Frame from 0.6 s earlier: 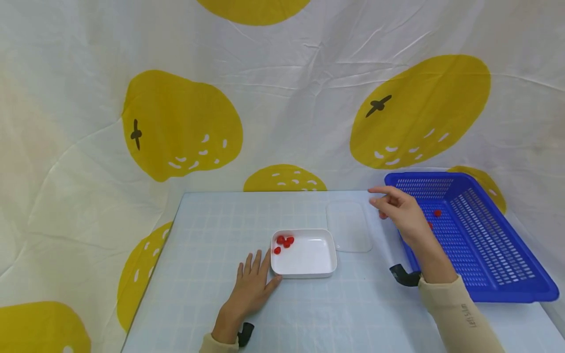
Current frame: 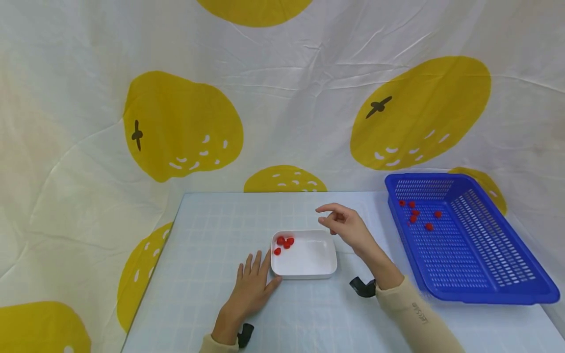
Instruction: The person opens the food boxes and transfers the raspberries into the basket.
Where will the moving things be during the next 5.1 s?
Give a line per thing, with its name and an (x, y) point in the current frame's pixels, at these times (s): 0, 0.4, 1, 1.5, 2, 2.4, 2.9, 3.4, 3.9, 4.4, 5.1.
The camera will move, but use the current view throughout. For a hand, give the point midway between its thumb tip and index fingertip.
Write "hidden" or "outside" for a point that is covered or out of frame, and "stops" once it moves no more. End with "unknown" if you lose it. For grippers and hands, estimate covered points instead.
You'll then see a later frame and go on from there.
red raspberry: (277, 252) (277, 252) (277, 252) (277, 252) (279, 254) (278, 253) (278, 251) (283, 244) (294, 237) (305, 234) (322, 229)
right hand: (318, 216) (295, 228) (279, 243) (276, 253) (277, 255) (278, 256) (277, 254) (281, 246) (293, 241) (305, 237) (322, 231)

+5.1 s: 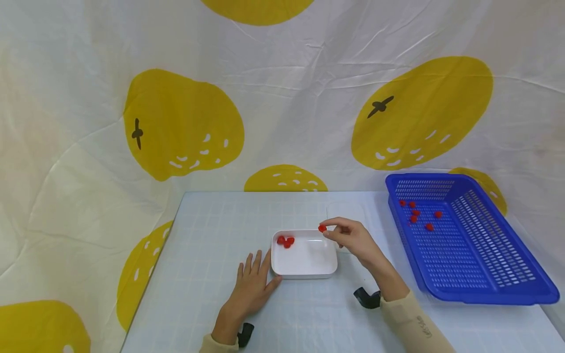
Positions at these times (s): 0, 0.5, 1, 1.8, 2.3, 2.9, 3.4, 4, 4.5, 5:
red raspberry: (322, 228) (342, 220) (379, 205) (417, 193) (413, 203) (408, 217) stops
right hand: (322, 230) (343, 223) (382, 208) (421, 195) (422, 199) (404, 191) (354, 205) (314, 222) (294, 234) (283, 241)

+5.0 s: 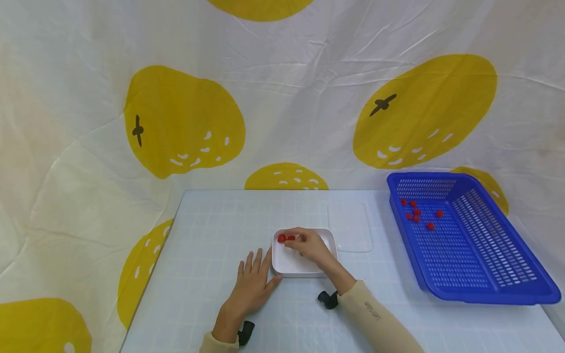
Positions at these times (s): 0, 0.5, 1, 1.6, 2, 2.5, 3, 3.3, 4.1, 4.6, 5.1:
large red raspberry: (282, 238) (281, 242) (278, 253) (279, 251) (280, 248) (283, 244) (293, 239) (304, 237) (338, 223) (377, 208) (420, 197)
right hand: (284, 240) (282, 243) (279, 250) (278, 254) (279, 251) (283, 247) (293, 241) (304, 238) (340, 224) (381, 210) (423, 199)

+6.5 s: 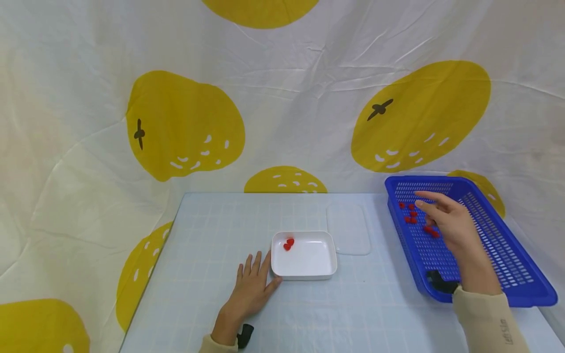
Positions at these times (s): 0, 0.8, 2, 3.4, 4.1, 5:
red raspberry: (287, 247) (287, 247) (287, 247) (287, 246) (289, 241) (321, 226)
right hand: (418, 199) (346, 211) (284, 245) (287, 250) (289, 244) (320, 227)

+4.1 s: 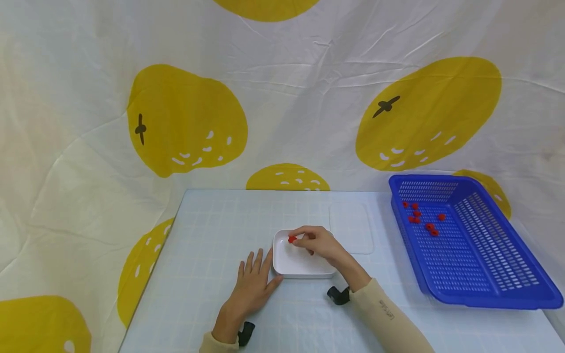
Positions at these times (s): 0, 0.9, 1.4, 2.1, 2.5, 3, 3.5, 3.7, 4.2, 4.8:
red raspberry: (291, 239) (324, 225) (359, 214) (418, 202) (436, 201) (437, 203) (425, 230) stops
right hand: (291, 242) (323, 226) (358, 216) (420, 205) (438, 203) (440, 204) (435, 200) (415, 200) (362, 207) (306, 229)

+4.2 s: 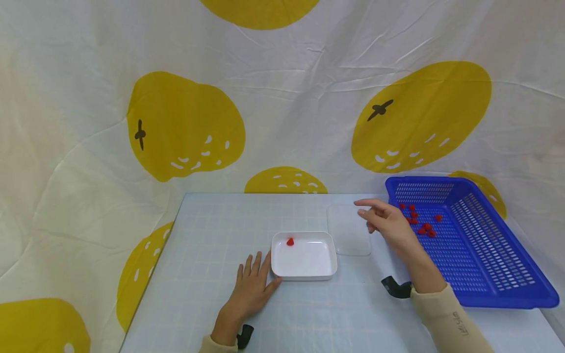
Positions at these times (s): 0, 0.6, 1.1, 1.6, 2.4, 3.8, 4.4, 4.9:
red raspberry: (290, 241) (290, 241) (290, 241) (291, 243) (288, 249) (290, 246) (303, 240) (330, 230)
right hand: (358, 209) (304, 231) (292, 243) (291, 246) (289, 250) (288, 248) (302, 242) (330, 230)

